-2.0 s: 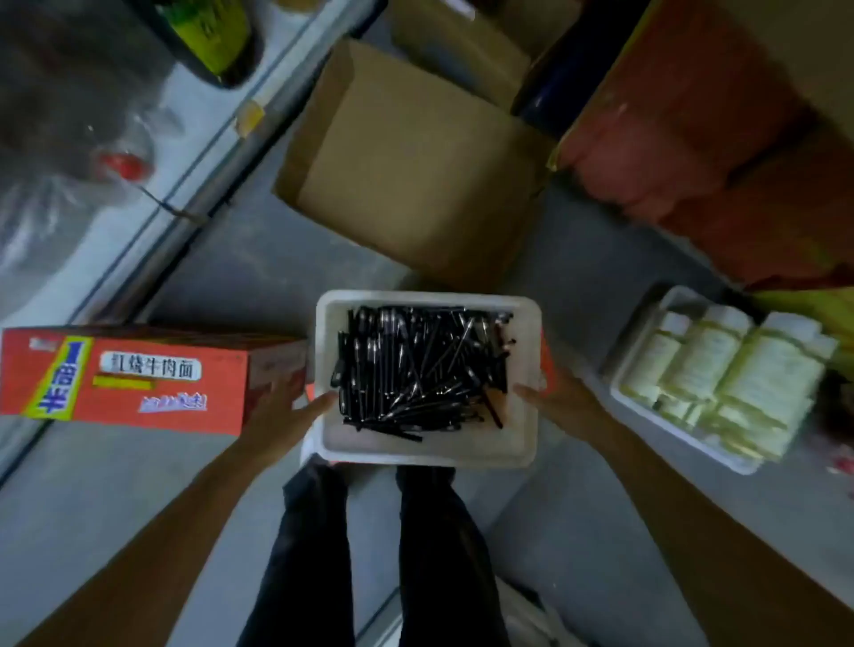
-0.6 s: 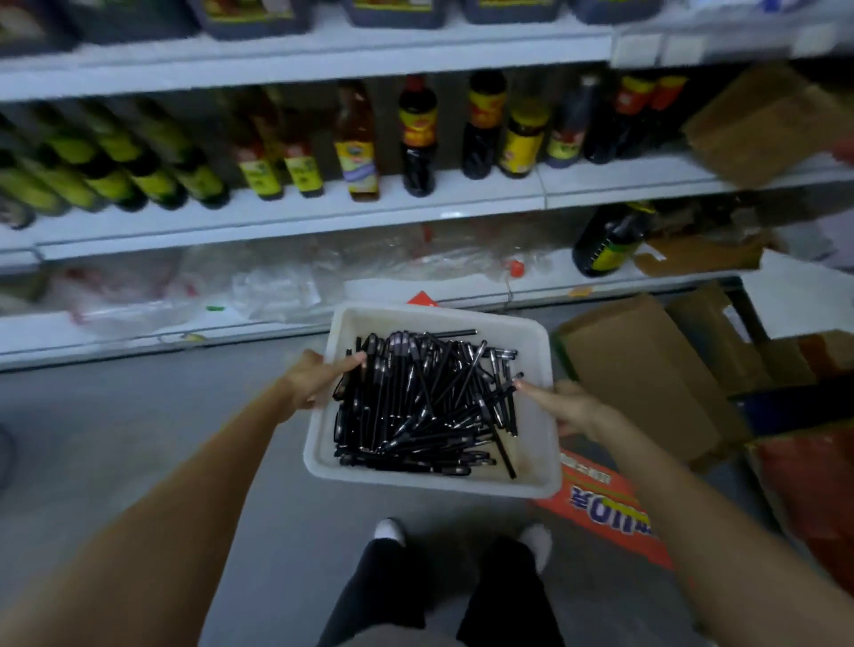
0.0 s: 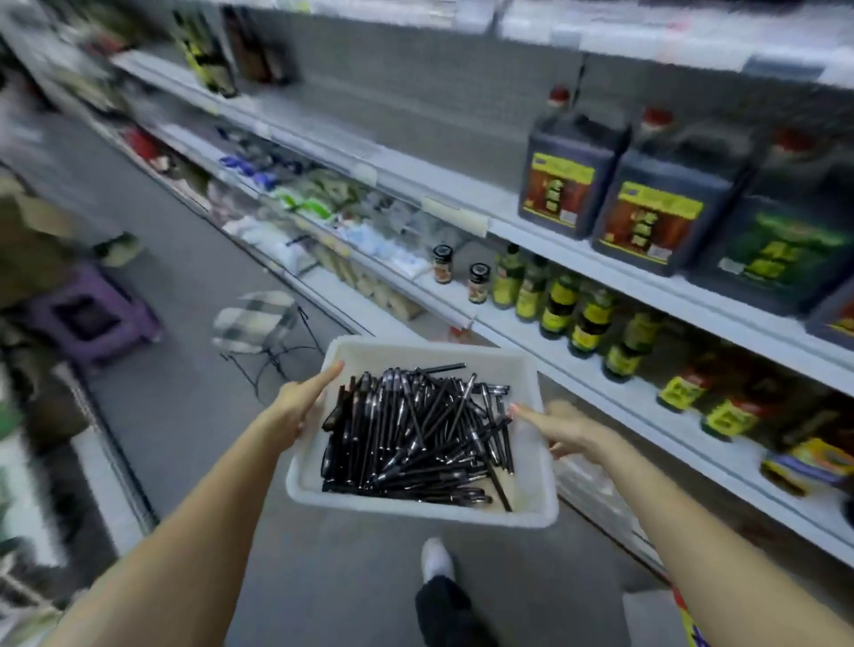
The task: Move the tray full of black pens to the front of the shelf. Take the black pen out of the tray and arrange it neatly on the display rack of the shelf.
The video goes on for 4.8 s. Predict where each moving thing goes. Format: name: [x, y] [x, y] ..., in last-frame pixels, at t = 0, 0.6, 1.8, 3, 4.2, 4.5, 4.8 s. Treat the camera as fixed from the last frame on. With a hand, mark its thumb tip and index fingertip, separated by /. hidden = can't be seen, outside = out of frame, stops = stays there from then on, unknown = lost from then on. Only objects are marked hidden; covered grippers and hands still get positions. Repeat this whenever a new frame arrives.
white plastic tray of black pens: [422, 431] [265, 242] [244, 153] [284, 183] [270, 188] stops
left hand: [345, 359]/[329, 390] [222, 216]/[200, 258] [226, 145]/[217, 165] [278, 179]/[271, 179] [273, 172]/[274, 170] stops
right hand: [504, 401]/[519, 418] [333, 233]/[351, 252] [293, 175]/[305, 181] [310, 182]/[340, 209] [310, 185]/[322, 198] [315, 191]/[320, 198] [317, 194]/[331, 204]

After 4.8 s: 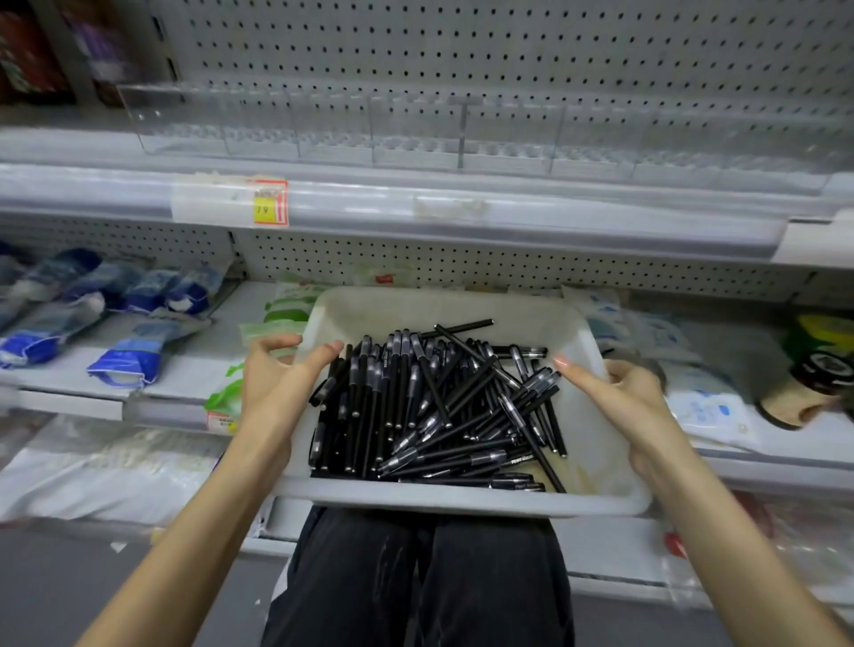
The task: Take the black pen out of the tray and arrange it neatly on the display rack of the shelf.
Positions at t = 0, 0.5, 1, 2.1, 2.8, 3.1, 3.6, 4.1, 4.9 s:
white plastic tray of black pens: [458, 403] [453, 415] [436, 405] [437, 451] [435, 441] [429, 438] [363, 309] stops
black pen: hidden hidden hidden [423, 411] [407, 366] [395, 345] [278, 130] outside [164, 48]
left hand: [337, 337]/[300, 332] [335, 367]/[299, 362] [344, 365]/[299, 346] [316, 406]/[280, 385] [324, 381]/[291, 356] [317, 372]/[287, 346] [132, 81]/[66, 53] [145, 63]/[156, 85] [152, 74]/[145, 77]
right hand: [552, 354]/[571, 366] [531, 364]/[556, 377] [414, 355]/[425, 363] [407, 388]/[409, 387] [380, 329]/[385, 273] [364, 300]/[364, 243] [224, 59]/outside outside [121, 18]/outside

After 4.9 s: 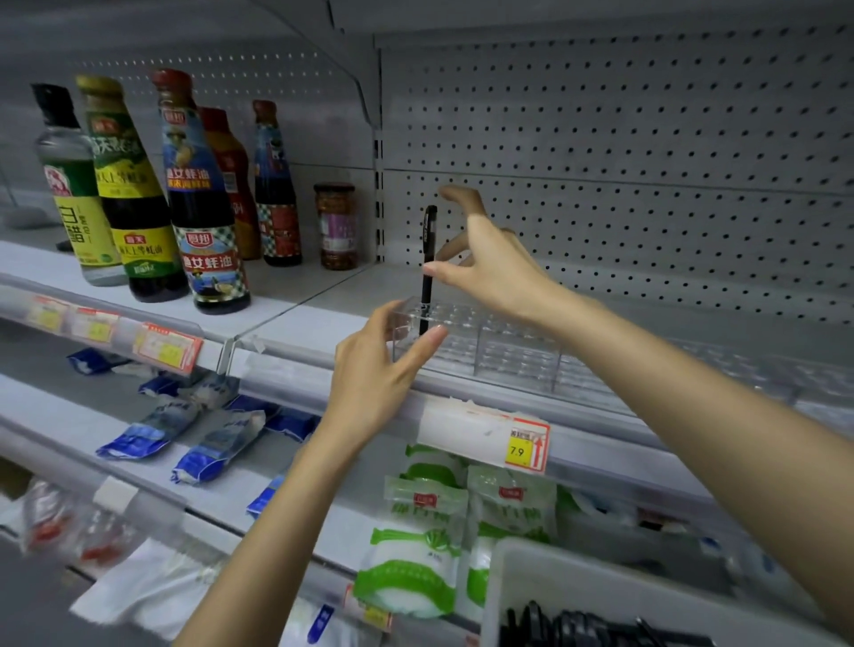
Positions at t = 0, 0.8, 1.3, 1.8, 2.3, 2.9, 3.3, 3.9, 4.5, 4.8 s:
white plastic tray of black pens: [634, 611] outside outside outside outside outside [552, 564] stops
black pen: hidden hidden hidden hidden hidden outside outside [500, 217] [458, 250] [448, 281]
left hand: [447, 324]/[409, 296] [518, 633]/[471, 575] outside outside outside outside [480, 583]/[477, 537] [433, 279]/[407, 265] [443, 298]/[426, 277] [442, 299]/[424, 278]
right hand: [417, 262]/[437, 187] outside outside/[529, 592] outside/[525, 640] outside/[524, 600] outside/[524, 627] outside/[590, 610] [519, 159]/[528, 110] [466, 202]/[471, 166] [445, 243]/[453, 195]

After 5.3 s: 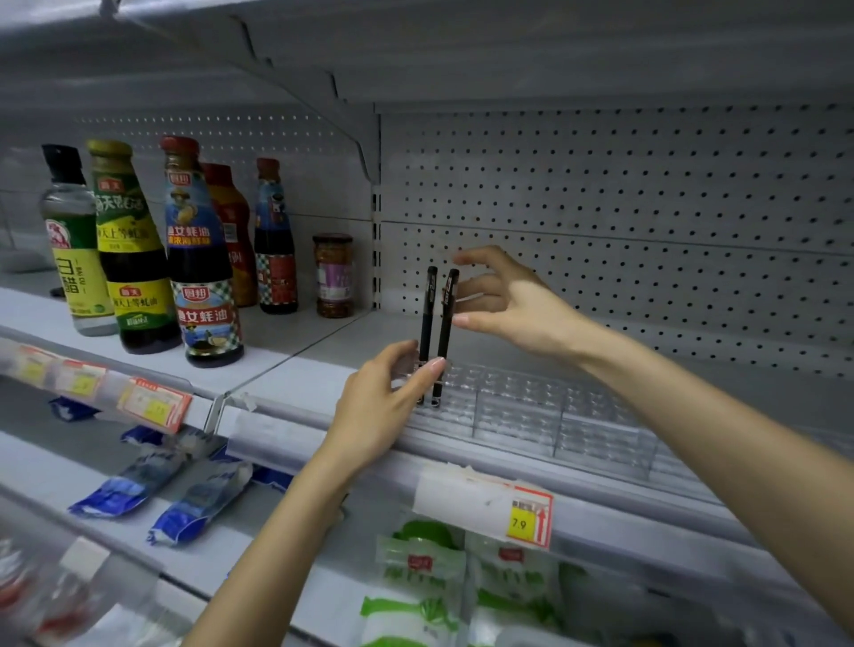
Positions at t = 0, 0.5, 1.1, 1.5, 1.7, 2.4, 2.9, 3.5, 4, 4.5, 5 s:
white plastic tray of black pens: [540, 639] [540, 639] outside outside outside outside outside outside outside outside outside
black pen: hidden hidden hidden hidden outside [525, 285] [480, 301] [461, 341] [454, 344] stops
left hand: [442, 360]/[420, 335] [442, 640]/[439, 586] outside outside outside [402, 373]/[357, 332] [426, 374]/[409, 357] [427, 370]/[410, 357] [424, 449]/[394, 387] outside outside
right hand: [450, 319]/[451, 261] outside/[525, 590] outside outside outside [533, 258]/[570, 197] [475, 276]/[493, 231] [447, 321]/[462, 265] [504, 373]/[520, 307] outside outside

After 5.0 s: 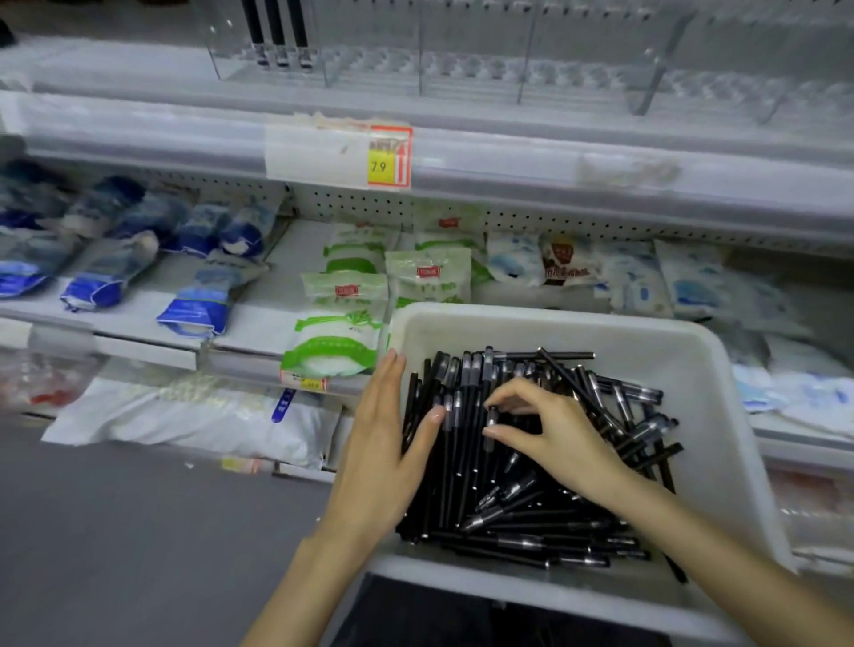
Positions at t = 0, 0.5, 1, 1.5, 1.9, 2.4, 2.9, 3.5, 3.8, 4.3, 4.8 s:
white plastic tray of black pens: [563, 467] [561, 464] [561, 464] [561, 464] [561, 464] [561, 464] [561, 464] [568, 460] [566, 460] [501, 317] [501, 317]
black pen: [487, 454] [499, 334] outside outside outside outside stops
black pen: hidden hidden hidden hidden hidden hidden hidden hidden [447, 446] [435, 190] outside
left hand: [440, 411]/[399, 346] [311, 266]/[300, 203] outside outside outside outside [400, 340]/[380, 300] [419, 383]/[402, 343] [415, 380]/[404, 346] [407, 188]/[444, 205] outside
right hand: [482, 433]/[485, 409] [483, 257]/[496, 215] outside outside outside outside [436, 409]/[429, 344] [438, 439]/[440, 371] [435, 432]/[439, 402] [485, 66]/outside outside

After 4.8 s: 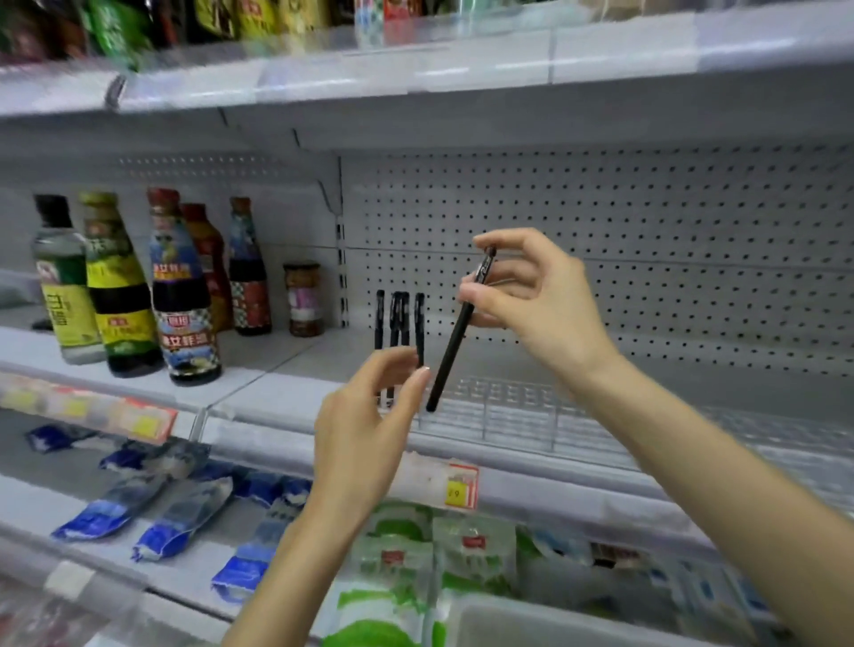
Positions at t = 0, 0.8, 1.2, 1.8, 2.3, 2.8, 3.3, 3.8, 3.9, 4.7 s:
white plastic tray of black pens: [567, 627] [567, 627] [567, 627] outside outside [540, 591] stops
black pen: [460, 328] [443, 351] [435, 354] stops
black pen: hidden hidden hidden hidden outside outside [486, 318] [461, 327] [457, 338] [452, 354]
left hand: [429, 371]/[424, 355] [400, 390]/[359, 349] [396, 382]/[347, 343] outside outside [407, 643]/[379, 557] [399, 392]/[354, 354] [403, 399]/[357, 360] [403, 399]/[355, 359] [394, 390]/[353, 349]
right hand: [462, 291]/[473, 248] [427, 333]/[438, 295] [432, 363]/[450, 311] outside outside outside/[542, 601] [496, 281]/[510, 255] [460, 291]/[470, 264] [452, 299]/[464, 267] [454, 324]/[468, 284]

